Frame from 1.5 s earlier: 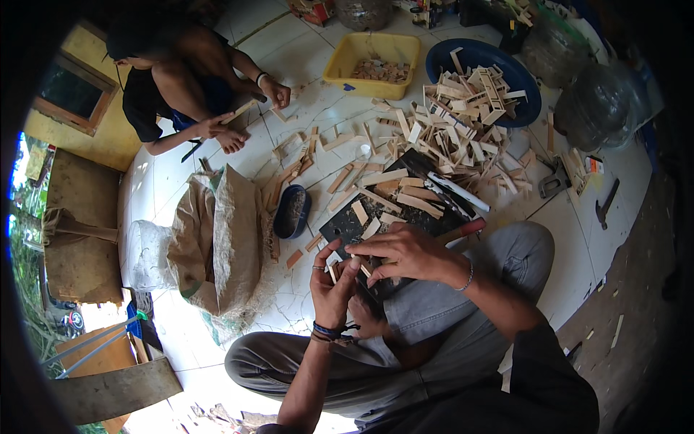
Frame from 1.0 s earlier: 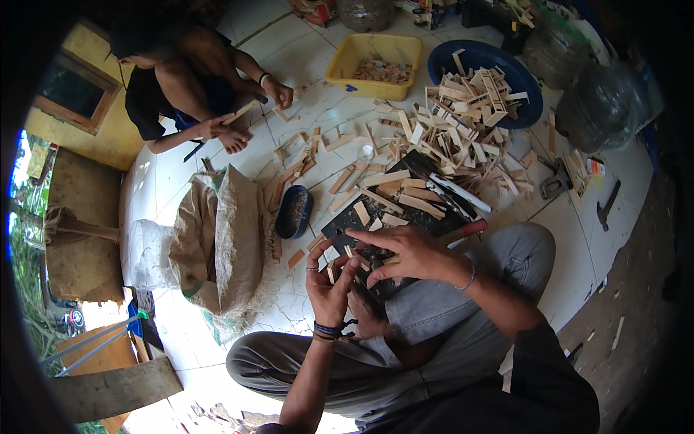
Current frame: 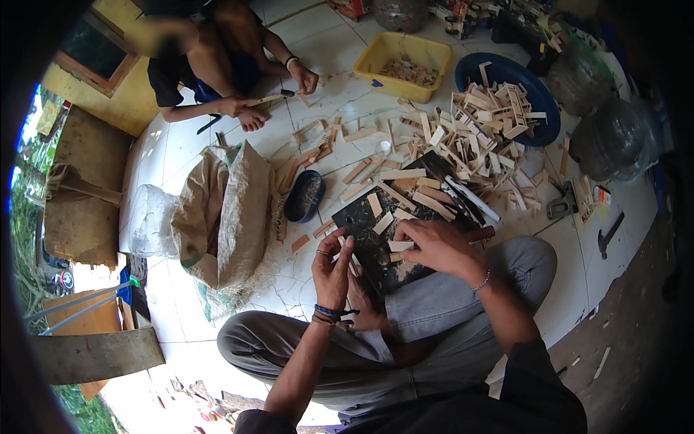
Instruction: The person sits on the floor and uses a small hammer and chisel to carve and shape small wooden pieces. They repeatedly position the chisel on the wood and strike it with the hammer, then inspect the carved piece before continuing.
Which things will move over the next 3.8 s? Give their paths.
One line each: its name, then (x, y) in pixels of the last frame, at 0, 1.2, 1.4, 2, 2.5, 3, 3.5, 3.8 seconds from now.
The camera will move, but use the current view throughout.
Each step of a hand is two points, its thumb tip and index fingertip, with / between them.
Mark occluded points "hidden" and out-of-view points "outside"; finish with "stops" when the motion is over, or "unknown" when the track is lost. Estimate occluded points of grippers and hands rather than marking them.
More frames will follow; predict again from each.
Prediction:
left hand: (350, 243)/(344, 231) (414, 253)/(402, 238) (414, 253)/(403, 236) (368, 237)/(369, 217) (356, 234)/(371, 211) (367, 231)/(371, 213) (396, 250)/(391, 228) (400, 248)/(393, 222)
right hand: (406, 249)/(405, 234) (417, 237)/(416, 234) (418, 240)/(419, 237) (417, 232)/(418, 232) (404, 234)/(406, 231) (405, 232)/(407, 229) (413, 228)/(415, 228) (412, 231)/(414, 231)

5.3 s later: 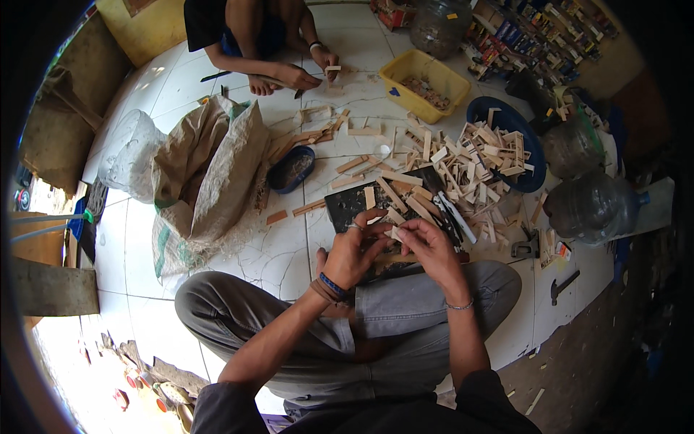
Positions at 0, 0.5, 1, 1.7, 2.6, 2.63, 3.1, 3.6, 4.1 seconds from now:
left hand: (386, 242)/(381, 213) (386, 242)/(382, 214) (388, 242)/(383, 214) (373, 229)/(373, 217) (378, 228)/(374, 220) stops

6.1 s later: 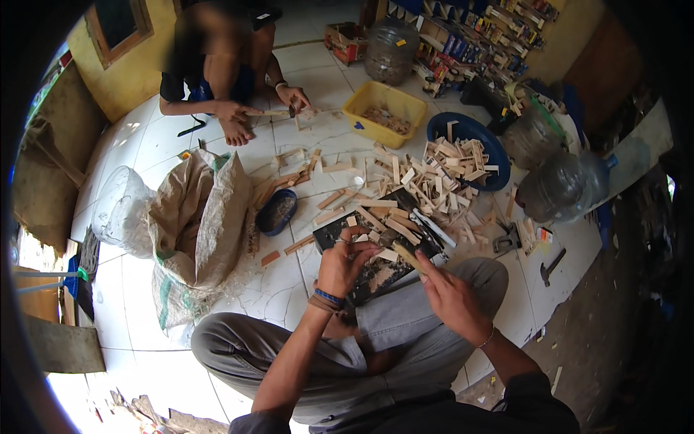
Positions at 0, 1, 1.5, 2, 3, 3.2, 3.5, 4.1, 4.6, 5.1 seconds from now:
small hammer with wooden handle and red grip: (419, 266) (403, 247) (404, 249) (408, 249) (405, 246) (400, 240) (397, 241) (400, 242) stops
left hand: (375, 251)/(363, 232) (377, 262)/(375, 246) (379, 262)/(374, 247) (383, 262)/(380, 248) (377, 258)/(379, 248) (379, 260)/(379, 249) (375, 258)/(375, 240) (376, 262)/(375, 248) (378, 264)/(378, 252) (379, 263)/(378, 253)
right hand: (424, 279)/(424, 247) (390, 250)/(393, 263) (391, 252)/(391, 262) (395, 251)/(396, 261) (391, 247)/(393, 257) (389, 244)/(388, 251) (385, 240)/(381, 246) (389, 247)/(389, 253) stops

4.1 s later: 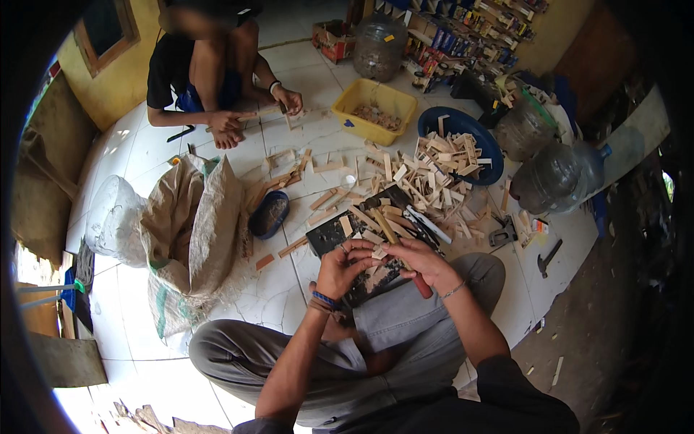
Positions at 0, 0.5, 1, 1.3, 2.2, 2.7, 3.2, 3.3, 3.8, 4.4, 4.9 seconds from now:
small hammer with wooden handle and red grip: (395, 241) (399, 243) (398, 243) (399, 242) (398, 241) (398, 241) (399, 242) (398, 242) (398, 246) (421, 292) (421, 288)
short flat wooden slat: (380, 252) (381, 255) (381, 256) (381, 256) (381, 255) (381, 255) (381, 256) (380, 258) (380, 263) stops
right hand: (384, 246)/(384, 252) (384, 248)/(381, 249) (384, 248)/(381, 249) (384, 248)/(381, 249) (384, 246)/(382, 249) (384, 247)/(381, 249) (383, 246)/(382, 246) (383, 248)/(382, 247) (382, 251)/(385, 250) (421, 300)/(417, 275) (424, 302)/(417, 273)

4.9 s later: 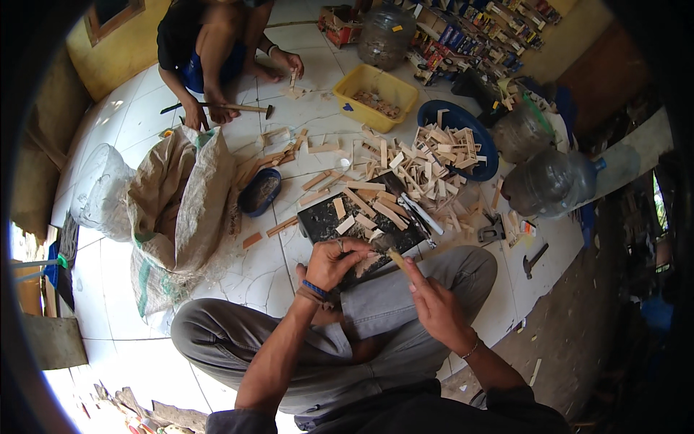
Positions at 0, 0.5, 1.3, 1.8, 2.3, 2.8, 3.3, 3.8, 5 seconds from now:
small hammer with wooden handle and red grip: (413, 276) (417, 268) (411, 246) (398, 237) (397, 235) (419, 245) (431, 266) (411, 271) (425, 258)
short flat wooden slat: (374, 252) (371, 233) (375, 246) (374, 249) (374, 247) (380, 240) stops
left hand: (367, 255)/(369, 248) (365, 252)/(366, 244) (365, 261)/(367, 242) (366, 259)/(371, 244) (367, 257)/(371, 242) (370, 256)/(369, 237) (374, 251)/(371, 233) (375, 251)/(371, 235) (367, 250)/(362, 232)
right hand: (415, 290)/(411, 260) (411, 277)/(416, 244) (391, 244)/(390, 245) (380, 233)/(382, 247) (382, 231)/(381, 246) (418, 255)/(417, 240) (426, 280)/(427, 250) (421, 286)/(418, 255) (423, 272)/(426, 243)

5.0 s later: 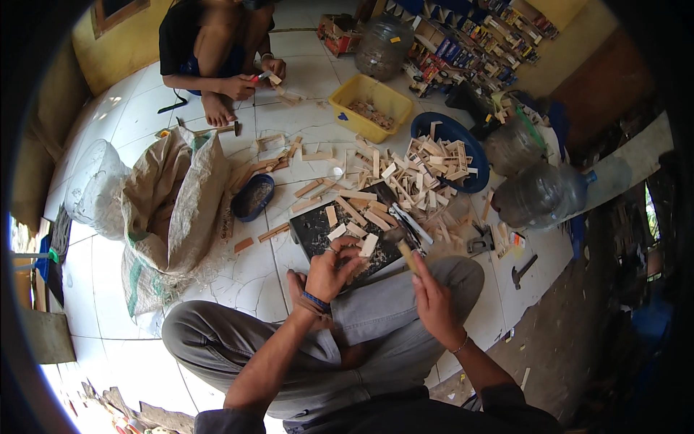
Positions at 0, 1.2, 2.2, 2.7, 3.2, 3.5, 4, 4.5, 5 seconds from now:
small hammer with wooden handle and red grip: (414, 267) (383, 284) stops
short flat wooden slat: (369, 245) (325, 237) (344, 248) (334, 243) (360, 262) (360, 257) (361, 256) hidden hidden
frame piece of long wooden strips: hidden (302, 214) (342, 255) (348, 245) (364, 254) (366, 252) (362, 259) stops
short flat wooden slat: (356, 230) (364, 242) (362, 249) (382, 233) (382, 255) (381, 250) (371, 249) stops
left hand: (357, 258)/(353, 240) (317, 229)/(315, 233) (346, 264)/(339, 251) (341, 252)/(341, 229) (361, 269)/(357, 252) (364, 268)/(360, 247) (366, 267)/(364, 247) (368, 266)/(364, 247) (374, 267)/(367, 247)
right hand: (412, 281)/(415, 253) (365, 250)/(374, 246) (359, 257)/(357, 245) (375, 243)/(375, 231) (386, 254)/(377, 248) (384, 249)/(374, 244) (375, 243)/(367, 239) (376, 242)/(369, 238) (379, 242)/(373, 236)

